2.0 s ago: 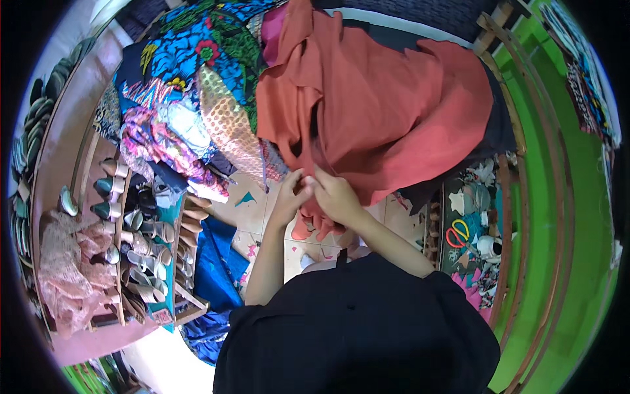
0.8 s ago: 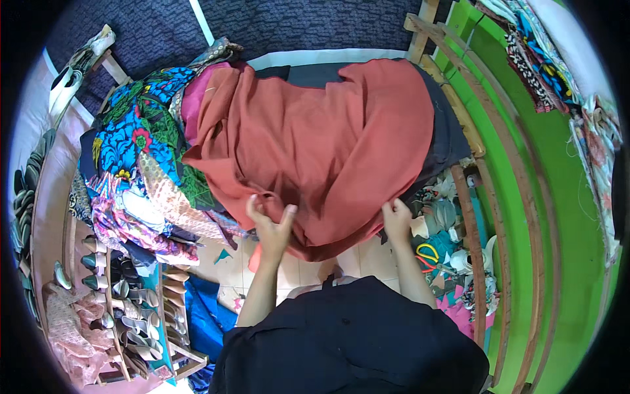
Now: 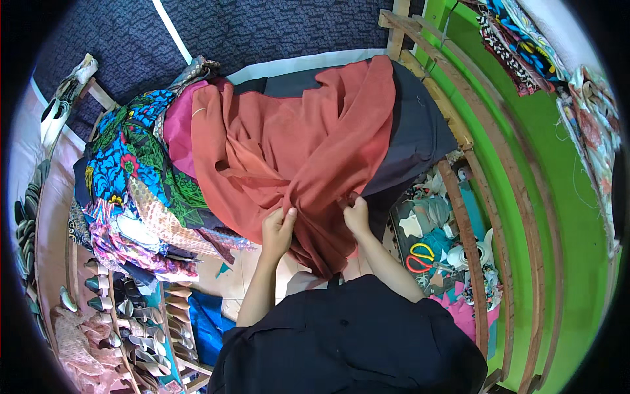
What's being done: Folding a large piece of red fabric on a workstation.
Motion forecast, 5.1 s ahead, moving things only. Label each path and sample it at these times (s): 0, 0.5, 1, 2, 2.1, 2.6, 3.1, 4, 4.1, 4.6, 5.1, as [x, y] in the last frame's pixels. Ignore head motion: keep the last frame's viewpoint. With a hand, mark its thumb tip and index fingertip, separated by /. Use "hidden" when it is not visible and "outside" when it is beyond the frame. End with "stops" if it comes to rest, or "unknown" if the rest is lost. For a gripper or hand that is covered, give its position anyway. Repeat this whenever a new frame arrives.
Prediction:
large rust-red fabric: [298, 158] [326, 172] [325, 174] [299, 187] [287, 182] [287, 207] [288, 211] [277, 233] [277, 230] [289, 231] [296, 240]
left hand: [293, 208]/[293, 215] [276, 208]/[282, 208] [183, 227]/[187, 229] [284, 266]/[281, 259] [299, 276]/[293, 261] [317, 294]/[310, 286] [326, 293]/[313, 278] [313, 303]/[304, 285] [306, 299]/[307, 286] [287, 307]/[287, 316] [254, 305]/[262, 312]
right hand: [337, 198]/[342, 198] [445, 194]/[439, 190] [479, 189]/[478, 186] [371, 243]/[360, 237] [332, 259]/[328, 255] [310, 273]/[318, 272] [310, 272]/[321, 273] [317, 292]/[310, 273] [327, 293]/[337, 264] [325, 290]/[325, 278] [387, 290]/[387, 289]

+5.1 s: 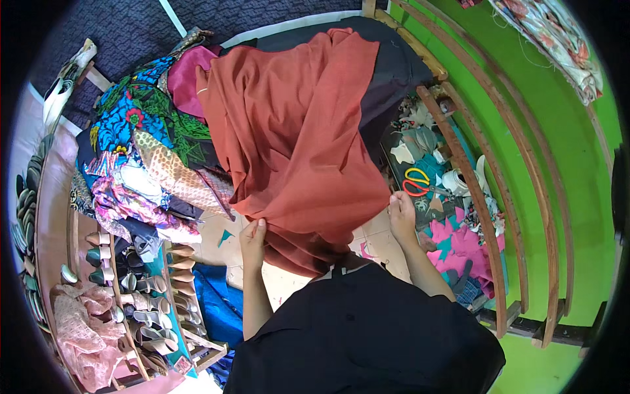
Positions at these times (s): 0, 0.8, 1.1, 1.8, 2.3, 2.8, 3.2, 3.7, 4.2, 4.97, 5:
large rust-red fabric: [295, 148] [292, 141] [295, 148] [300, 182] [316, 186] [331, 243] [303, 237] [275, 219] [241, 105] [253, 54] [250, 57]
left hand: [258, 220]/[266, 229] [310, 248]/[312, 254] [298, 246]/[298, 251] [226, 301]/[226, 305] [263, 317]/[261, 321] [252, 283]/[255, 271] [140, 273]/[144, 268] [105, 247]/[108, 237] [48, 160]/[50, 148] [100, 85]/[104, 79] [99, 88]/[103, 82]
right hand: [389, 198]/[388, 199] [327, 220]/[321, 220] [365, 202]/[362, 205] [439, 231]/[437, 229] [401, 249]/[405, 249] [409, 234]/[410, 233] [468, 127]/[462, 125] [448, 59]/[436, 58] outside outside outside

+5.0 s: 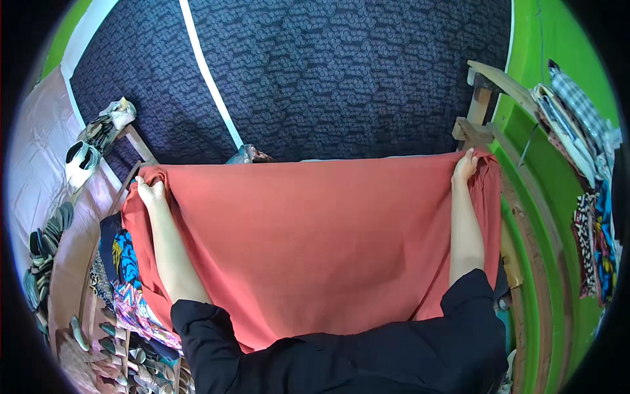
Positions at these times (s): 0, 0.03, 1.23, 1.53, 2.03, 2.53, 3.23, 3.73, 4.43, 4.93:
large rust-red fabric: [315, 241] [311, 244] [249, 287] [263, 281] [244, 281] [261, 256] [271, 252] [293, 255] [293, 255] [309, 258]
left hand: [130, 177]/[136, 170] [128, 180]/[134, 174] [231, 330]/[201, 326] [228, 331]/[217, 321] [165, 331]/[142, 331] [160, 202]/[141, 188] [132, 178]/[135, 185] [124, 190]/[123, 184] [189, 285]/[183, 268] [287, 334]/[287, 320]
right hand: [470, 147]/[469, 149] [464, 147]/[463, 149] [292, 290]/[289, 281] [259, 325]/[256, 319] [219, 307]/[216, 299] [199, 200]/[199, 179] [226, 179]/[232, 180] [230, 209]/[230, 189] [416, 318]/[435, 306] [431, 327]/[450, 320]

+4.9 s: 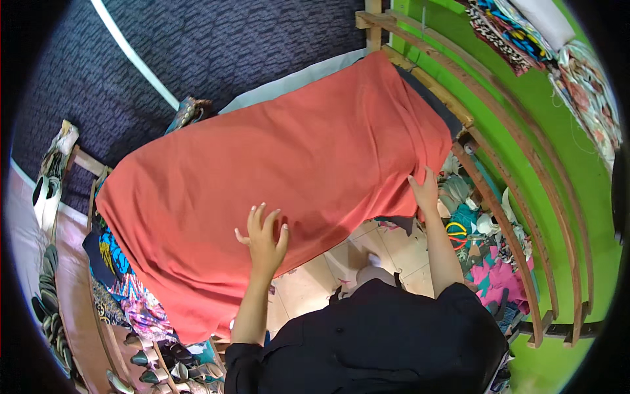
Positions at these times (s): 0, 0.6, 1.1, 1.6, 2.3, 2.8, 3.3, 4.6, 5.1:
large rust-red fabric: [276, 182] [312, 171] [321, 166] [296, 182] [314, 167] [316, 161] [328, 141] [290, 188] [297, 188]
left hand: [284, 228]/[277, 213] [364, 186]/[351, 167] [354, 207]/[347, 189] [283, 252]/[257, 255] [305, 169]/[296, 160] [372, 76]/[366, 68] [384, 67]/[378, 61] [254, 130]/[257, 126] [262, 153]/[253, 144]
right hand: [411, 177]/[425, 166] [475, 145]/[474, 143] [430, 160]/[439, 140] [450, 144]/[458, 136] [446, 140]/[456, 130] [447, 145]/[451, 137] [448, 149]/[454, 148] [407, 224]/[412, 201] [442, 207]/[445, 204]

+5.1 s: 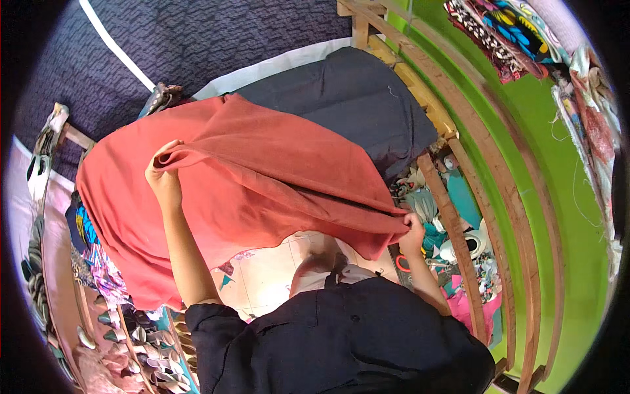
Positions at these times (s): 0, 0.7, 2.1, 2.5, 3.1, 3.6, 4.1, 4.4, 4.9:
large rust-red fabric: [236, 182] [223, 229] [277, 317] [260, 277] [223, 193] [276, 298] [265, 238] [265, 241] [271, 243]
left hand: [173, 157]/[176, 144] [135, 305]/[128, 300] [158, 346]/[158, 344] [104, 297]/[105, 289] [49, 257]/[47, 248] [144, 345]/[127, 335] [149, 248]/[139, 241] [165, 248]/[158, 242] [175, 217]/[172, 214]
right hand: [396, 224]/[400, 222] [397, 254]/[400, 252] [410, 274]/[404, 265] [436, 185]/[428, 166] [468, 14]/outside [400, 99]/[432, 79] [215, 219]/[215, 158] [229, 225]/[206, 190] [245, 218]/[227, 191]

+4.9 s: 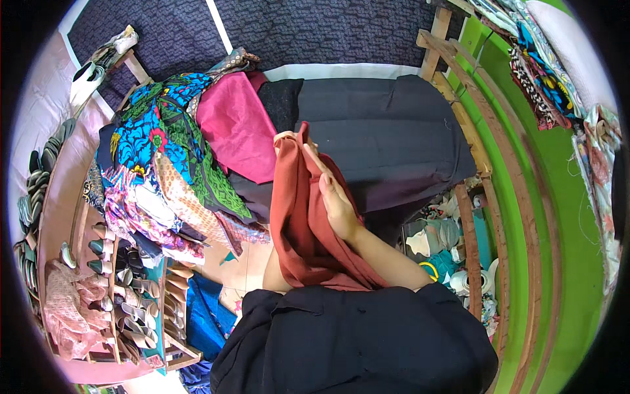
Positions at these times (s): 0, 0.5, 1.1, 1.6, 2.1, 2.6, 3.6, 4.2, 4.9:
large rust-red fabric: [310, 222] [310, 207] [308, 261] [276, 282] [245, 263] [229, 260] [261, 209] [271, 213] [308, 85]
left hand: [249, 155]/[243, 153] [261, 125]/[256, 128] [203, 177]/[204, 172] [175, 212]/[183, 203] [138, 233]/[153, 216] [124, 211]/[127, 177] [71, 53]/[88, 27] [95, 82]/[101, 61] outside
right hand: [323, 175]/[310, 149] [330, 271]/[332, 208] [403, 266]/[404, 249] [340, 269]/[408, 251] [306, 225]/[308, 183] [321, 227]/[298, 167] outside [429, 16]/outside [384, 13]/[408, 3]

